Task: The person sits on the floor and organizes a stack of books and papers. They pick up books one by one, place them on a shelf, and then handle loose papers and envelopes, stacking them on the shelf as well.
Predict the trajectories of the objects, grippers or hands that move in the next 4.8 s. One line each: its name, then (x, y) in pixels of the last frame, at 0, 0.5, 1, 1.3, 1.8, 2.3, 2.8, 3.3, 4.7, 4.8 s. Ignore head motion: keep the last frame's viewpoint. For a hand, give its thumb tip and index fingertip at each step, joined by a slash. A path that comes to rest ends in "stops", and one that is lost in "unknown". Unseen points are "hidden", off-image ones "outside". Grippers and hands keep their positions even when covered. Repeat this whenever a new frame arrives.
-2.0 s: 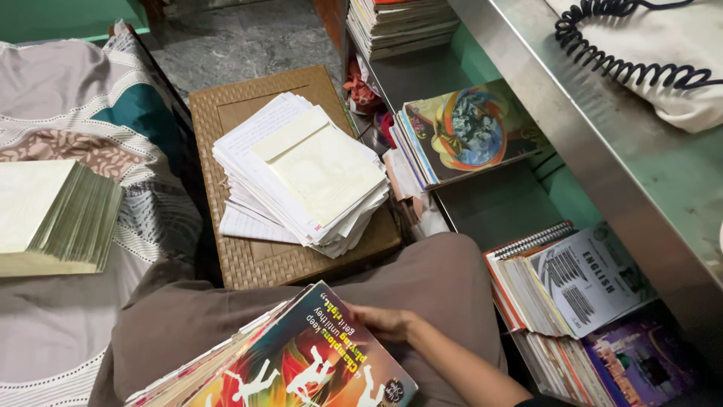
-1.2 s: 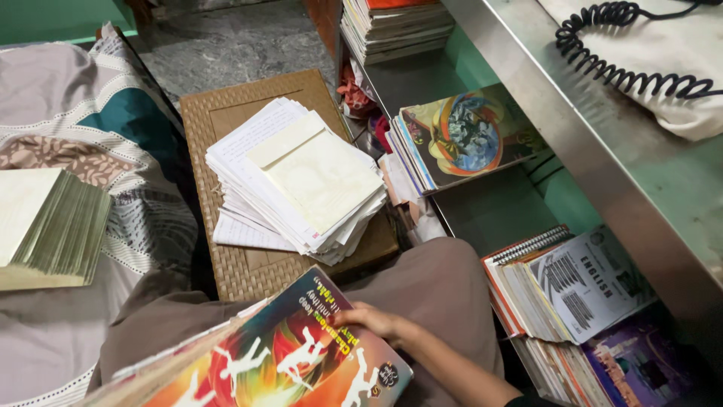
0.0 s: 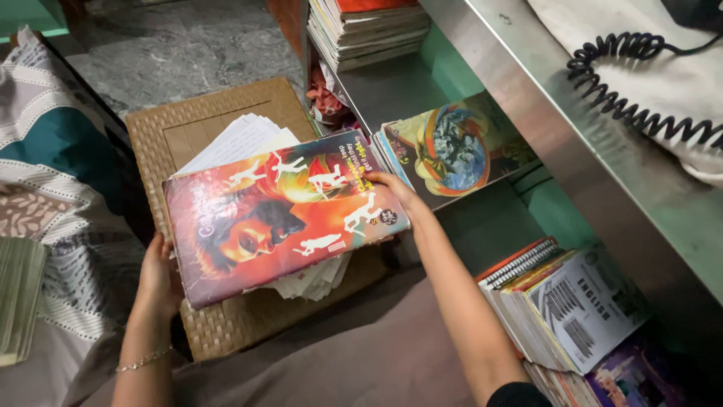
red cricketer cover notebook: (287, 217) (281, 231) (281, 249) (296, 264) (330, 264) (344, 272) (349, 269) (426, 193) (464, 155) (465, 159)
left hand: (159, 234)/(187, 234) (155, 281)/(187, 255) (143, 284)/(130, 271) (258, 285)/(232, 264) (299, 283)/(292, 253) (295, 272)/(269, 257) (288, 264)/(270, 243) (295, 271)/(276, 244) stops
right hand: (370, 177)/(361, 185) (369, 179)/(360, 184) (374, 211)/(377, 194) (385, 213)/(390, 202) (412, 229)/(420, 206) (433, 226)/(435, 199) (405, 240)/(394, 225) (449, 210)/(451, 200) (448, 184)/(461, 174) (448, 187)/(468, 180)

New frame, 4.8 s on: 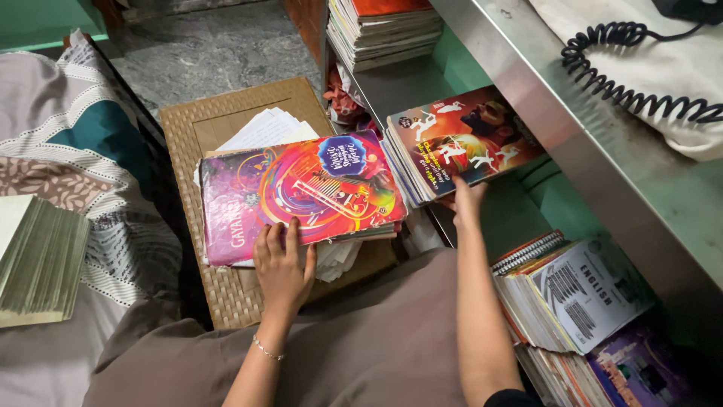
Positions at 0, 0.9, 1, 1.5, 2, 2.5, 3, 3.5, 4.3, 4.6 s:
pink music cover notebook: (302, 196) (303, 208) (313, 213) (318, 219) (337, 243) (349, 254) (394, 196) (465, 158) stops
left hand: (310, 246)/(293, 219) (308, 249)/(314, 228) (316, 254)/(321, 234) (324, 268)/(321, 237) (315, 280)/(325, 248) (315, 275)/(318, 240) (313, 260)/(299, 225) (315, 259)/(306, 226) stops
right hand: (455, 176)/(474, 170) (422, 200)/(426, 196) (416, 198)/(411, 201) (406, 233)/(402, 219) (423, 229)/(425, 209) (411, 250)/(399, 230) (441, 217)/(439, 198) (452, 202)/(458, 194) (469, 188)/(478, 181) (462, 184)/(493, 176)

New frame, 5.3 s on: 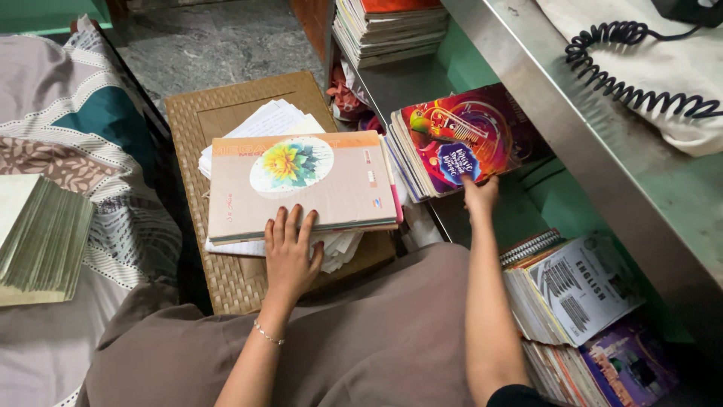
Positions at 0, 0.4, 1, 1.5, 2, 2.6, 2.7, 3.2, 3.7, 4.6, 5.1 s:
pink music cover notebook: (471, 137) (488, 134) (488, 134) (488, 134) (488, 134) hidden hidden hidden hidden hidden hidden
beige flower cover notebook: (302, 184) (302, 192) (349, 211) (353, 207) (431, 140) (479, 139) (478, 139) (479, 137) (478, 135) (480, 124) (480, 124)
teal illustrated notebook: hidden hidden (302, 183) (302, 183) (302, 183) (302, 183) (302, 183) (302, 183) (302, 183) (303, 190) (319, 199)
left hand: (320, 244)/(312, 211) (314, 235)/(317, 218) (343, 262)/(351, 247) (314, 250)/(323, 229) (325, 247)/(319, 216) (325, 250)/(323, 217) (326, 249)/(323, 217) (326, 249)/(323, 217) (324, 250)/(323, 217) (325, 240)/(323, 230) (331, 254)/(326, 245)
right hand: (464, 177)/(483, 175) (468, 197)/(478, 193) (430, 209)/(423, 200) (425, 215)/(416, 202) (459, 199)/(461, 184) (452, 190)/(478, 178) (454, 187)/(475, 177) (456, 183)/(492, 176) (454, 181)/(489, 174) (424, 191)/(416, 195) (415, 210)/(411, 192)

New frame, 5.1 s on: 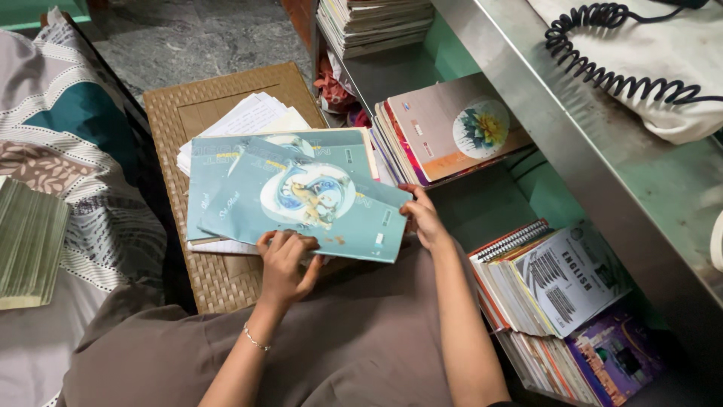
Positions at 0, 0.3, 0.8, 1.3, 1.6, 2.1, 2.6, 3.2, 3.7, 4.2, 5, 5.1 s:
teal illustrated notebook: (305, 200) (316, 216) (362, 173) (474, 152) (473, 149) (468, 139) (462, 140) stops
teal illustrated notebook: (217, 175) (217, 175) (217, 175) (217, 175) (217, 175) (217, 175) (217, 175) (275, 192) (292, 200) (305, 215) (363, 165) (359, 169)
left hand: (318, 256)/(313, 246) (320, 271)/(311, 259) (300, 237)/(284, 209) (306, 246)/(298, 216) (308, 248)/(299, 216) (309, 249)/(302, 217) (306, 247)/(301, 216) (298, 238)/(298, 225) (305, 246)/(294, 235) (316, 270)/(304, 250) (308, 247)/(299, 214) (308, 247)/(298, 213)
right hand: (405, 210)/(400, 191) (400, 212)/(390, 207) (426, 202)/(420, 192) (447, 195)/(463, 187) (446, 190)/(478, 182) (451, 179)/(481, 170) (448, 178)/(482, 173) (459, 189)/(458, 189) (419, 197)/(397, 208) (401, 211)/(399, 212) (435, 197)/(435, 182) (434, 197)/(434, 182)

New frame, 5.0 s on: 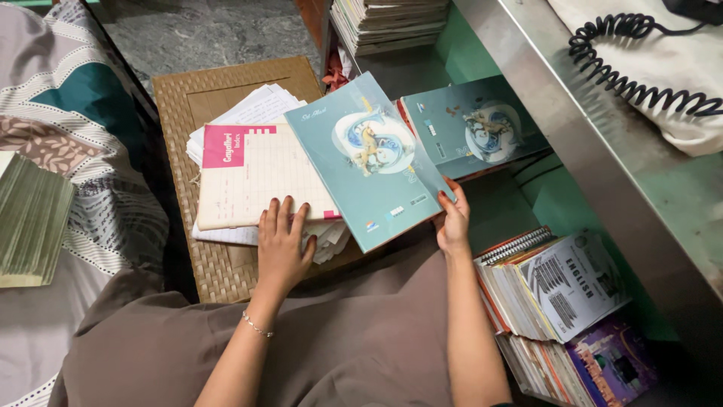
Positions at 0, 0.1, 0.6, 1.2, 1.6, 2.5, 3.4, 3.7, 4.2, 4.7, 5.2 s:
teal illustrated notebook: (371, 158) (366, 162) (428, 125) (464, 134) (475, 132) (478, 131) (477, 130) (479, 131) (477, 126) (468, 129) (468, 129)
cream and pink index notebook: (265, 176) (265, 176) (265, 176) (265, 176) (265, 176) (265, 176) (265, 176) (265, 176) (265, 176) (265, 176) (287, 172)
left hand: (313, 238)/(305, 205) (312, 238)/(304, 205) (312, 239)/(304, 205) (314, 239)/(306, 206) (313, 241)/(306, 206) (313, 242)/(306, 208) (312, 242)/(305, 207) (313, 242)/(306, 207) (313, 240)/(307, 206) (327, 245)/(329, 235) (331, 235)/(333, 229)
right hand: (440, 193)/(441, 178) (439, 193)/(440, 178) (477, 191)/(485, 178) (447, 193)/(450, 185) (451, 182)/(456, 179) (430, 168)/(452, 153) (429, 172)/(445, 152) (435, 174)/(452, 151) (436, 173)/(451, 153) (369, 240)/(347, 196) (385, 213)/(358, 193)

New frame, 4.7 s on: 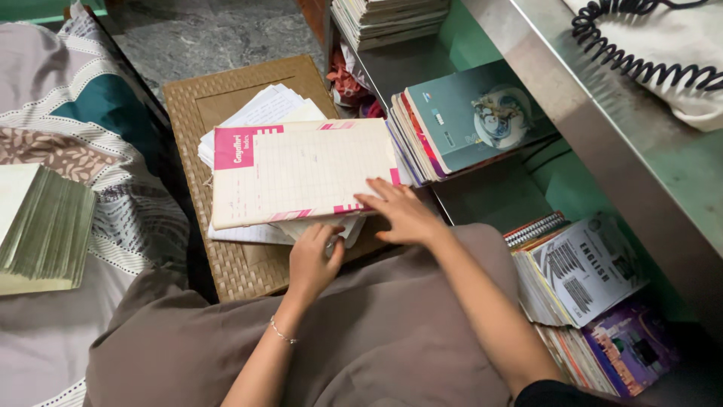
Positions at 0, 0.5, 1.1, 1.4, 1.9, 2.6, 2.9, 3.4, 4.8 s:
cream and pink index notebook: (305, 171) (306, 173) (305, 176) (303, 178) (298, 181) (294, 194) (300, 198) (308, 204) (337, 206)
left hand: (339, 241)/(340, 231) (341, 231)/(343, 225) (332, 239)/(336, 232) (332, 240)/(333, 224) (322, 230)/(329, 230) (312, 235)/(319, 240) (315, 239)/(324, 246) (328, 246)/(332, 247) (325, 248)/(323, 232)
right hand: (380, 235)/(356, 192) (395, 207)/(367, 188) (388, 203)/(375, 192) (384, 204)/(369, 193) (374, 223)/(356, 208) (365, 211)/(372, 189) (401, 202)/(416, 181) (401, 193)/(408, 171) (399, 219)/(392, 212)

